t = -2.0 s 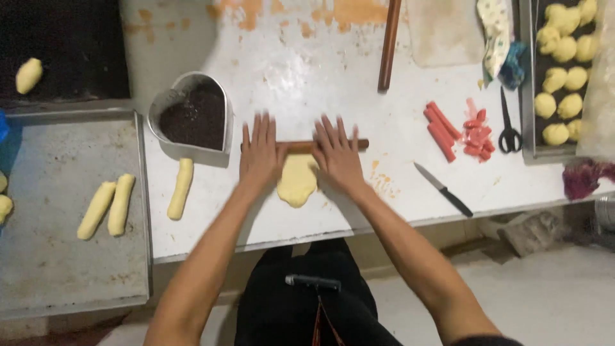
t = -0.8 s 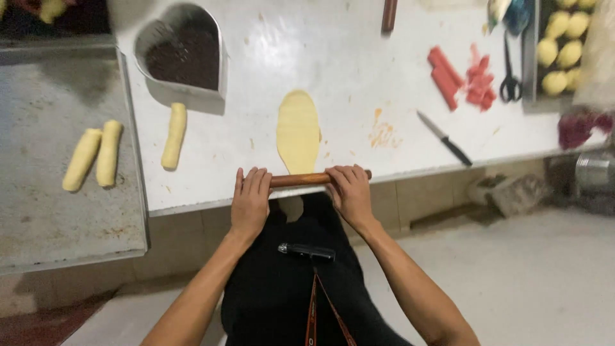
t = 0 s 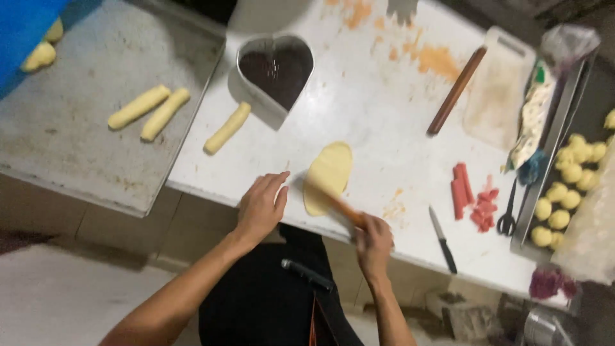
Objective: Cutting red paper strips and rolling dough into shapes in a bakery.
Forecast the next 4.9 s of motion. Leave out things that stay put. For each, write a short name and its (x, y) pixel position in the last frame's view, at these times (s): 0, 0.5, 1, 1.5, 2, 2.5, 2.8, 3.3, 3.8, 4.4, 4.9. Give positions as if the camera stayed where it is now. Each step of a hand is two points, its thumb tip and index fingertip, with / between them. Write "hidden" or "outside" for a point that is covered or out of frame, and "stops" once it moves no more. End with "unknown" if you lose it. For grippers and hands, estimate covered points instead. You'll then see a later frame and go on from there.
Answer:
wooden rolling pin: (341, 206) (404, 187) stops
piece of yellow dough: (328, 177) (329, 181) (336, 179) (339, 182) (365, 195) (329, 223) (331, 183) (326, 179) (326, 179) (326, 179) (319, 180)
left hand: (286, 190)/(290, 175) (320, 182)/(315, 166) (322, 179)/(320, 173) (326, 191)/(323, 189) (364, 210)/(360, 202) (309, 208)/(309, 201) (304, 168)/(304, 165) (296, 201)/(288, 191) (290, 222)/(297, 206) (291, 213)/(295, 208) (313, 167)/(310, 157)
right hand: (357, 228)/(362, 214) (336, 162)/(322, 145) (332, 164)/(326, 159) (336, 162)/(334, 162) (376, 196)/(371, 193) (353, 235)/(352, 225) (354, 196)/(359, 191) (318, 217)/(330, 205) (301, 226)/(309, 209) (315, 219)/(313, 226) (330, 173)/(340, 164)

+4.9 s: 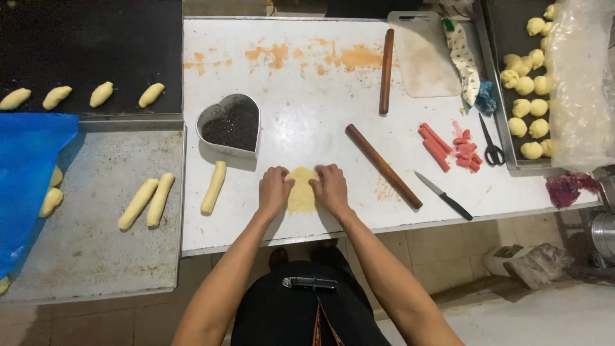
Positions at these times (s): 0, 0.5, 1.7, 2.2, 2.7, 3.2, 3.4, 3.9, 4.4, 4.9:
red sausage strip: (436, 155) (436, 155) (432, 151) (316, 195) (303, 168) (304, 172) hidden hidden hidden hidden
left hand: (293, 182)/(287, 175) (286, 170)/(284, 164) (293, 181)/(287, 162) (309, 192)/(312, 193) (294, 169)/(291, 164) (295, 175)/(300, 163) (300, 174)/(298, 167) (298, 186)/(297, 183) (302, 198)/(300, 183) (296, 193)/(295, 184)
right hand: (309, 180)/(315, 170) (323, 166)/(322, 164) (432, 164)/(440, 160) (328, 195)/(323, 189) (311, 168)/(312, 165) (307, 171)/(304, 158) (311, 173)/(308, 170) (305, 187)/(309, 184) (302, 199)/(298, 184) (313, 194)/(310, 184)

